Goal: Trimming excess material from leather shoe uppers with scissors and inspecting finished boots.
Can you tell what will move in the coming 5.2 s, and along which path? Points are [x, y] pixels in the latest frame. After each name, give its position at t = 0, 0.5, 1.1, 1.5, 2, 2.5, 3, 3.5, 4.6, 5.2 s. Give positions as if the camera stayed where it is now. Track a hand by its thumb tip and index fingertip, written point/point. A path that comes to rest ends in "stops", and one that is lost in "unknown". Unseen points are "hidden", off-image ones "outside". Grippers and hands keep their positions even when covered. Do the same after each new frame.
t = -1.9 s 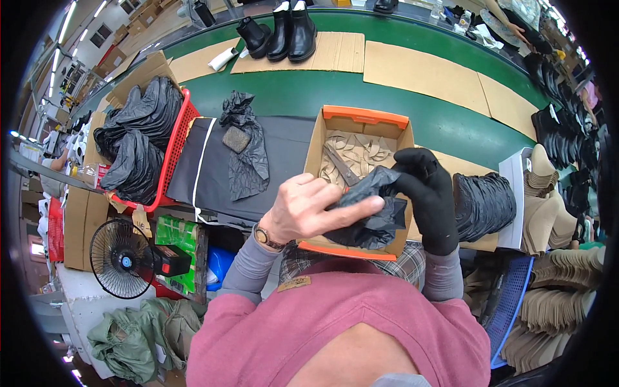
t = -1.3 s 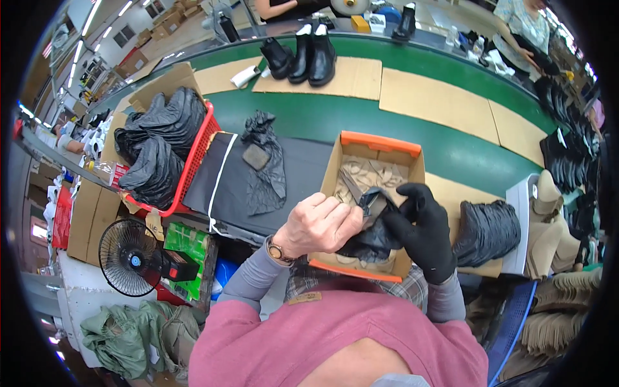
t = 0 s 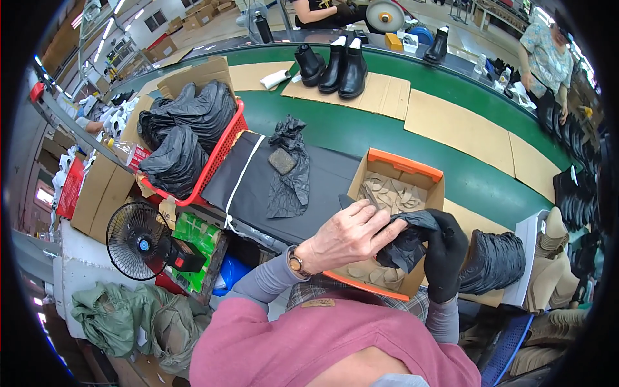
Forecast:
black shoe upper with beige insert: [401, 237] [396, 248] [396, 240] [391, 230] [389, 224] [386, 235] [389, 221] [373, 219] [350, 213] [367, 217]
orange-handled scissors: [396, 237] [396, 237] [396, 237] [396, 237] [396, 237] [396, 237] [396, 237] [396, 237] [414, 237] [423, 248]
left hand: [379, 234]/[401, 218] [367, 233]/[395, 224] [362, 228]/[388, 220] [356, 217]/[390, 199] [359, 213]/[379, 190] [364, 221]/[375, 209] [367, 221]/[370, 200] [365, 219]/[371, 195] [331, 207]/[341, 188] [340, 215]/[360, 196]
right hand: [432, 225]/[425, 215] [407, 232]/[399, 225] [414, 229]/[411, 224] [424, 222]/[418, 213] [407, 232]/[416, 217] [408, 240]/[416, 218] [396, 240]/[408, 222] [397, 236]/[403, 220] [411, 275]/[412, 258] [414, 297]/[425, 251]

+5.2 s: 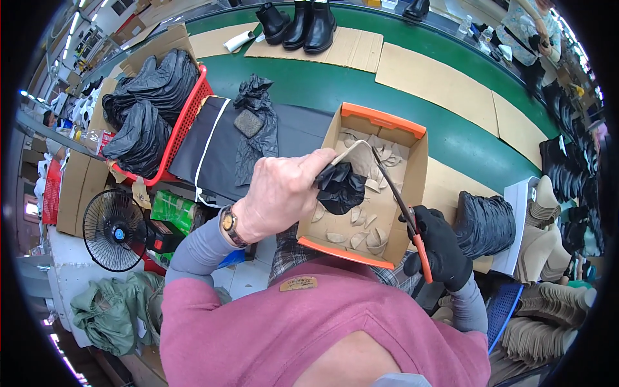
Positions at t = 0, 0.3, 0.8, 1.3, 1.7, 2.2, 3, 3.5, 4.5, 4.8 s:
black shoe upper with beige insert: [340, 180] [342, 183] [343, 198] [344, 204] [343, 212] [343, 219] [340, 226] [339, 227] [337, 224] [336, 220]
orange-handled scissors: [407, 215] [403, 215] [400, 215] [406, 216] [404, 218] [403, 221] [401, 220] [395, 225] [393, 218] [385, 224]
left hand: [309, 179]/[330, 156] [320, 174]/[338, 139] [323, 186]/[330, 172] [331, 190]/[334, 175] [338, 195]/[337, 184] [338, 204]/[341, 190] [339, 211]/[343, 196] [334, 213]/[343, 197] [344, 220]/[348, 206] [344, 221]/[356, 208]
right hand: [399, 270]/[409, 217] [401, 258]/[401, 219] [400, 258]/[401, 222] [394, 259]/[414, 231] [397, 261]/[406, 233] [391, 266]/[405, 240] [401, 262]/[400, 238] [383, 268]/[399, 242] [380, 260]/[394, 240] [385, 257]/[385, 250]

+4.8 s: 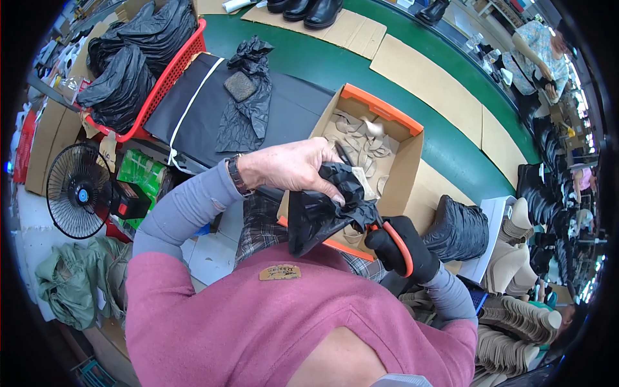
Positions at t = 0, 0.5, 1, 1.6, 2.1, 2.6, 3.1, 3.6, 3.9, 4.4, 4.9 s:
black shoe upper with beige insert: [329, 204] [360, 189] [366, 206] [356, 212] [360, 225] [357, 201] [363, 195] [349, 204] [349, 196] [331, 174] [337, 192]
orange-handled scissors: [374, 215] [339, 188] [351, 171] stops
left hand: [338, 206]/[351, 194] [339, 168]/[383, 137] [337, 198]/[376, 145] [333, 197]/[386, 167] [338, 217]/[377, 184] [325, 178]/[363, 190] [317, 169]/[350, 177] [309, 171]/[341, 183] [319, 165]/[344, 160] [309, 144]/[331, 132] [313, 161]/[336, 151]
right hand: [371, 249]/[371, 242] [359, 176]/[361, 172] [394, 170]/[393, 168] [396, 198]/[389, 187] [398, 221]/[393, 205] [398, 213]/[387, 196] [403, 186]/[409, 179] [388, 207]/[397, 190] [396, 200]/[409, 184] [392, 202]/[412, 185] [390, 182]/[402, 171]

